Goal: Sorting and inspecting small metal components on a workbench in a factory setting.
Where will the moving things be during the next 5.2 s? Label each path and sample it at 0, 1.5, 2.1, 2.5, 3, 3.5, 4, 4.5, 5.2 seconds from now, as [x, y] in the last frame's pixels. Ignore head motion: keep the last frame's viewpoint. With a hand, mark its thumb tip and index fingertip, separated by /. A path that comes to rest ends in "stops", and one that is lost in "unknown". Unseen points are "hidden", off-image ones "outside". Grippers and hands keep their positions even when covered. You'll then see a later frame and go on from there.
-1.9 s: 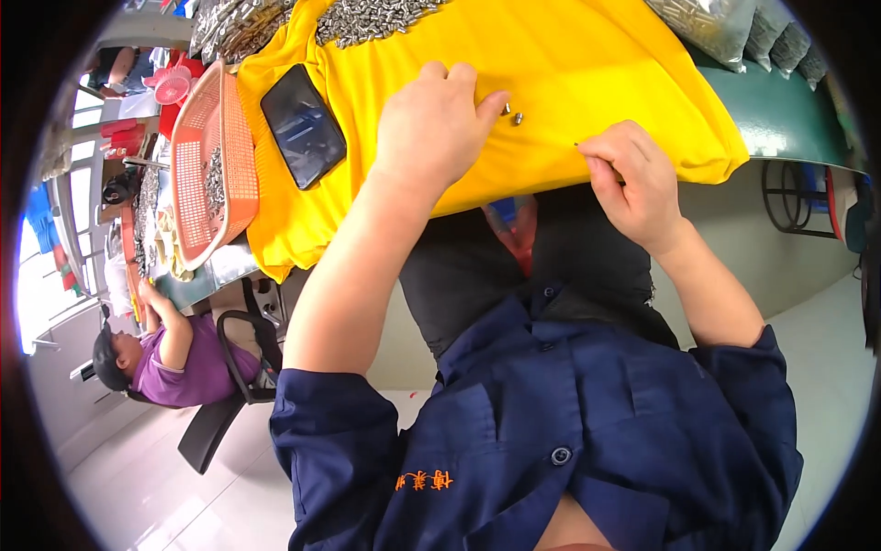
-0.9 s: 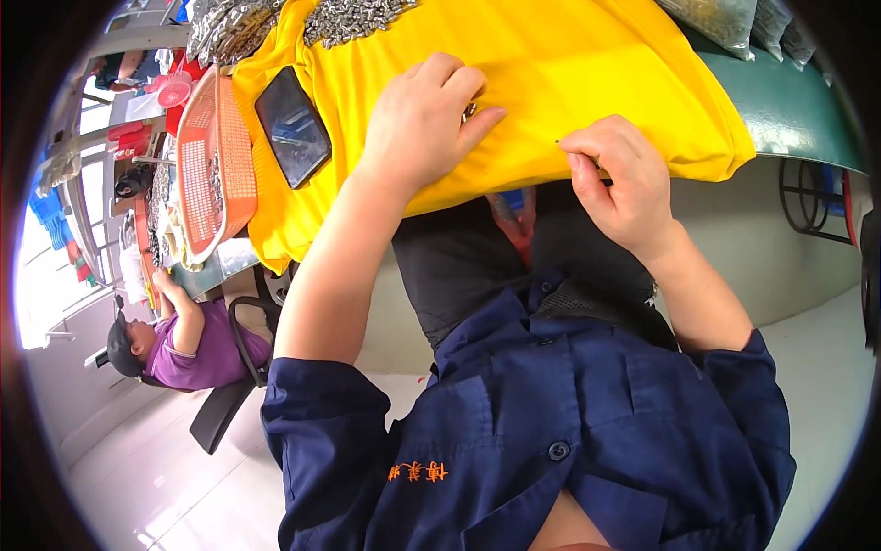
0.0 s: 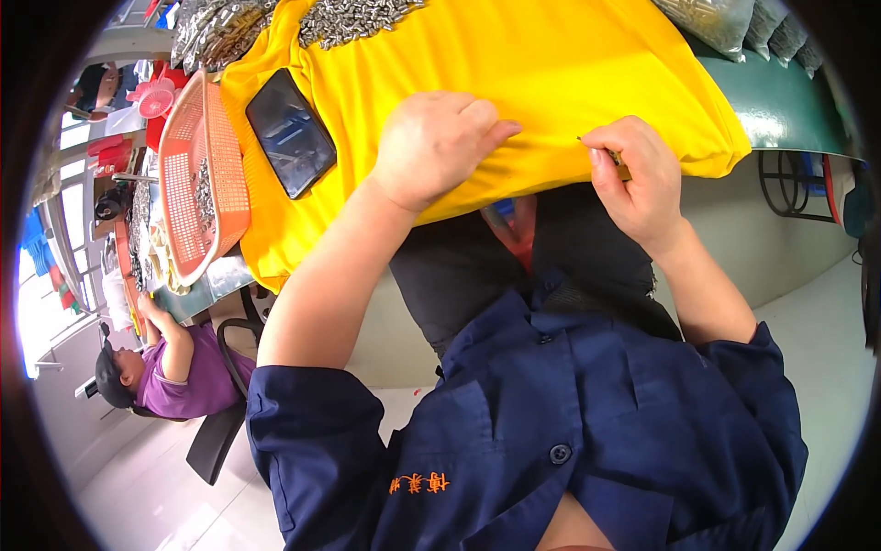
thin metal gauge pin tool: [582, 139] [583, 147] [582, 159] [580, 152] [593, 142] [552, 26] outside outside outside
left hand: [504, 129]/[476, 129] [183, 127]/[177, 120] [453, 54]/[456, 42] [463, 68]/[467, 60] [176, 181]/[171, 170] outside outside outside outside
right hand: [599, 150]/[597, 143] [601, 157]/[599, 149] [597, 175]/[597, 160] [595, 168]/[593, 154] [611, 147]/[607, 144] outside outside outside outside

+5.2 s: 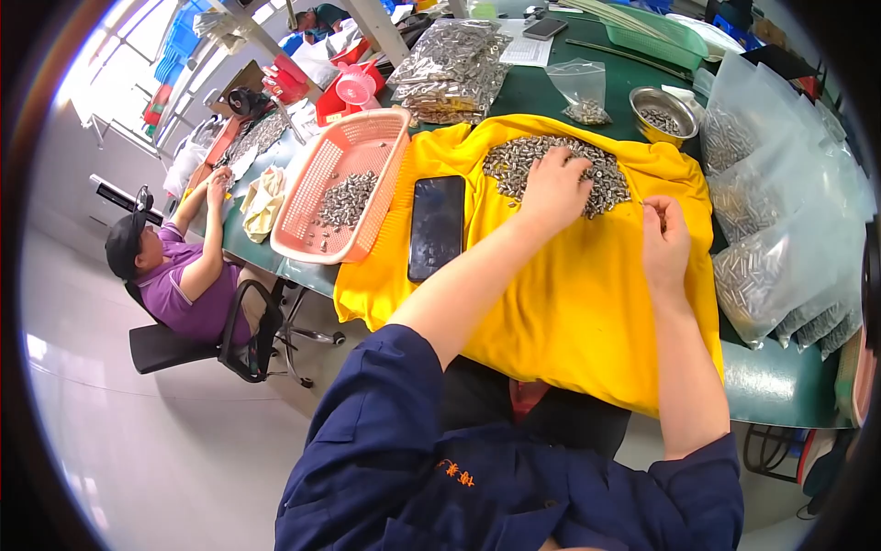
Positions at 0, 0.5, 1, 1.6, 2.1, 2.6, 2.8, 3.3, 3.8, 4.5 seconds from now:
thin metal gauge pin tool: [643, 202] [646, 205] [656, 212] [643, 212] [648, 210] [656, 214] stops
left hand: [587, 182]/[584, 162] [585, 201]/[587, 198] [590, 208]/[592, 208] [587, 213]/[587, 209] [621, 214]/[622, 209] [631, 222]/[632, 216] stops
right hand: [649, 207]/[647, 204] [653, 210]/[649, 207] [660, 215]/[656, 212] [655, 216]/[650, 214] [658, 214]/[653, 212] stops

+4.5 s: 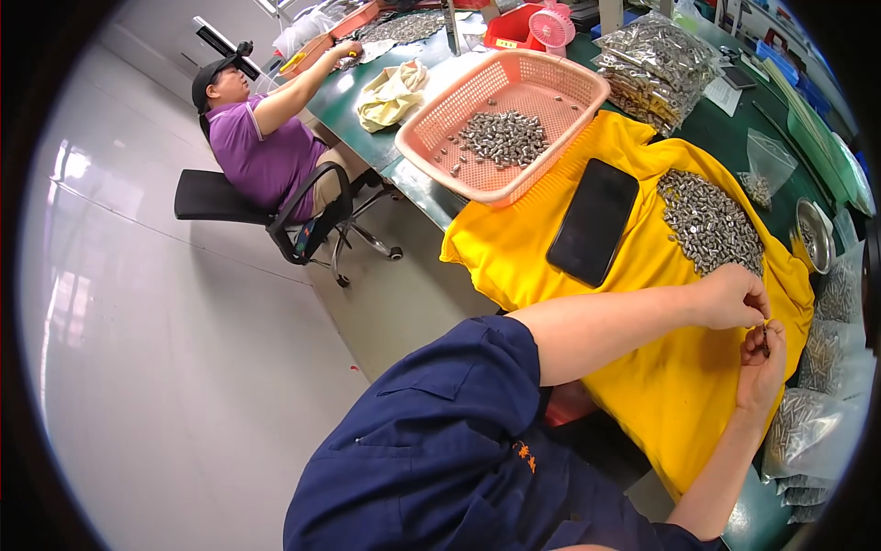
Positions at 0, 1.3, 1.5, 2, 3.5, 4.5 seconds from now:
handful of small silver metal parts: [761, 321] [750, 326] [750, 325] [750, 323] [741, 319] hidden
left hand: [757, 322]/[758, 315] [744, 320]/[751, 318] [743, 320]/[750, 318] [744, 320]/[750, 316] [736, 318]/[742, 312] [751, 328]/[756, 323]
right hand: [772, 327]/[769, 327] [763, 340]/[764, 337] [761, 340]/[763, 336] stops

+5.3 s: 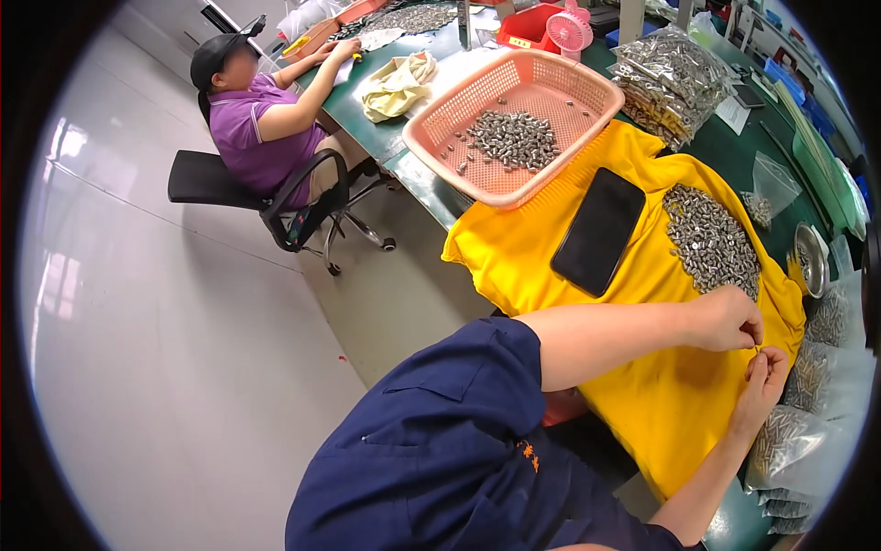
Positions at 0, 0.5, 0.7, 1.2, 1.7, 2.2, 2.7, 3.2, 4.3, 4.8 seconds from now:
thin metal gauge pin tool: [760, 350] [760, 351] [760, 351] [761, 351] [759, 352] [751, 347] [742, 340] hidden [754, 341] [750, 351]
handful of small silver metal parts: [756, 346] [756, 347] [755, 347] hidden hidden hidden [726, 323] hidden [741, 327] [743, 342]
left hand: [747, 344]/[753, 339] [747, 347]/[752, 341] [746, 347]/[751, 341] [751, 347]/[754, 341] [753, 343]/[749, 345] [727, 332]/[732, 329] [722, 319]/[730, 316] [722, 304]/[728, 302] [739, 327]/[743, 325] [739, 338]/[745, 334]
right hand: [762, 355]/[761, 353] [762, 355]/[761, 353] [761, 355]/[760, 353] [761, 356]/[762, 354] [760, 359]/[761, 356] [743, 350]/[745, 344] [743, 347]/[746, 343] [741, 336]/[743, 333] [761, 349]/[761, 347] [755, 357]/[756, 355]

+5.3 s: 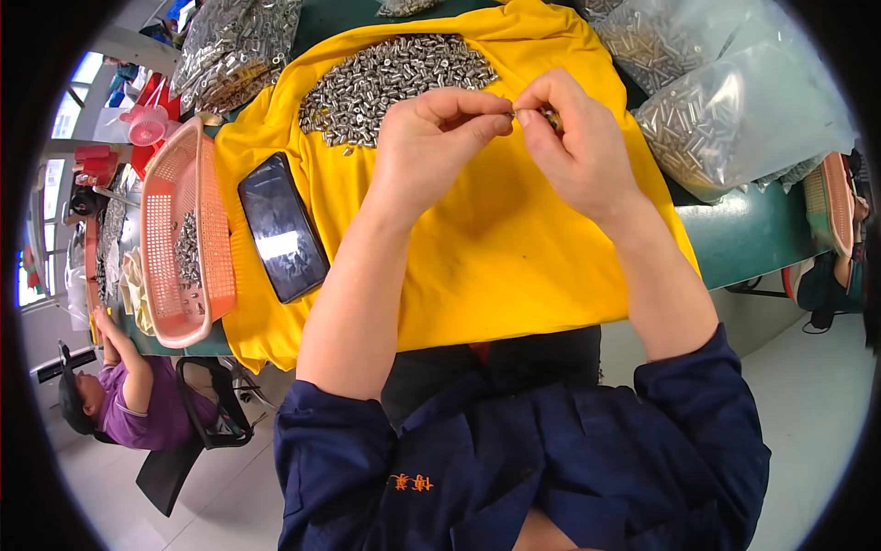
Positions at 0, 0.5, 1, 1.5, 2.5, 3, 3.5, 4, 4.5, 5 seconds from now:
thin metal gauge pin tool: [516, 114] [513, 117] [536, 93] [566, 66] [510, 103] [504, 123] [504, 129] [507, 112] [503, 121] [502, 125]
handful of small silver metal parts: [509, 116] [505, 117] [451, 72] [405, 40] [467, 107] [489, 125] stops
left hand: [497, 120]/[501, 107] [488, 117]/[491, 104] [487, 64]/[483, 53] [430, 40]/[429, 24] [458, 106]/[461, 88] [475, 126]/[482, 112] [489, 134]/[490, 124] [469, 134]/[477, 113] [470, 125]/[478, 113] [480, 129]/[486, 116]
right hand: [528, 116]/[533, 110] [530, 111]/[532, 109] [551, 100]/[552, 93] [573, 76]/[574, 72] [525, 101]/[523, 96] [514, 118]/[511, 117] [513, 131]/[514, 125] [521, 109]/[519, 107] [516, 116]/[514, 115] [517, 125]/[515, 121]

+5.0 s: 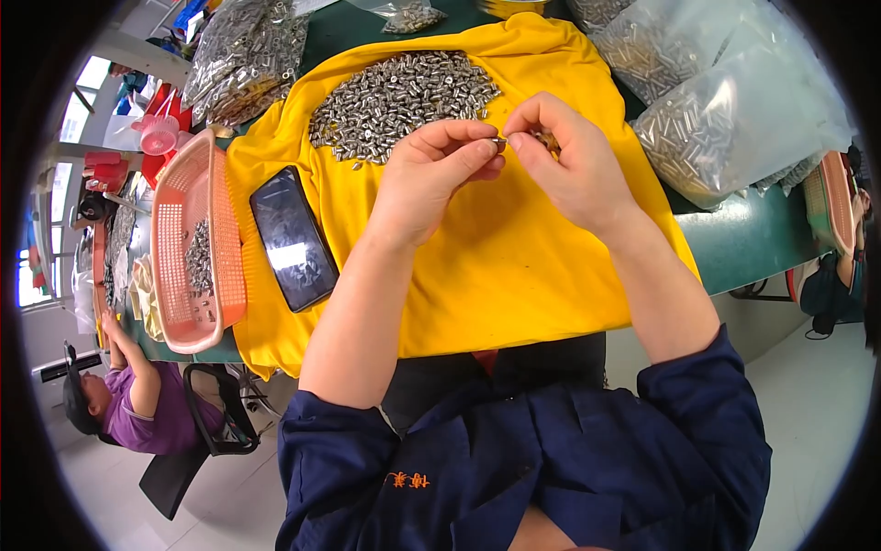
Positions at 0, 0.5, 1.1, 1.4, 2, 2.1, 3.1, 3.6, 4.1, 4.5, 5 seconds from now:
thin metal gauge pin tool: [505, 141] [507, 140] [537, 92] [535, 92] [527, 96] [526, 96] [504, 141] [505, 146] [517, 123] [507, 134] [505, 143]
handful of small silver metal parts: hidden hidden hidden hidden [457, 131] [458, 130] [490, 143] [496, 147] [492, 143] [488, 140] [496, 145]
left hand: [484, 144]/[490, 131] [472, 141]/[472, 133] [478, 132]/[478, 112] [466, 104]/[459, 96] [462, 138]/[460, 121] [462, 141]/[461, 124] [486, 151]/[487, 133] [493, 153]/[491, 142] [479, 158]/[487, 141] [477, 139]/[481, 128] [486, 146]/[490, 134]
right hand: [519, 140]/[517, 136] [527, 134]/[525, 128] [549, 97]/[547, 94] [550, 94]/[547, 93] [544, 101]/[541, 99] [542, 101]/[540, 99] [517, 140]/[515, 139] [512, 145]/[514, 141] [528, 121]/[527, 120] [519, 129]/[519, 130] [516, 141]/[517, 139]

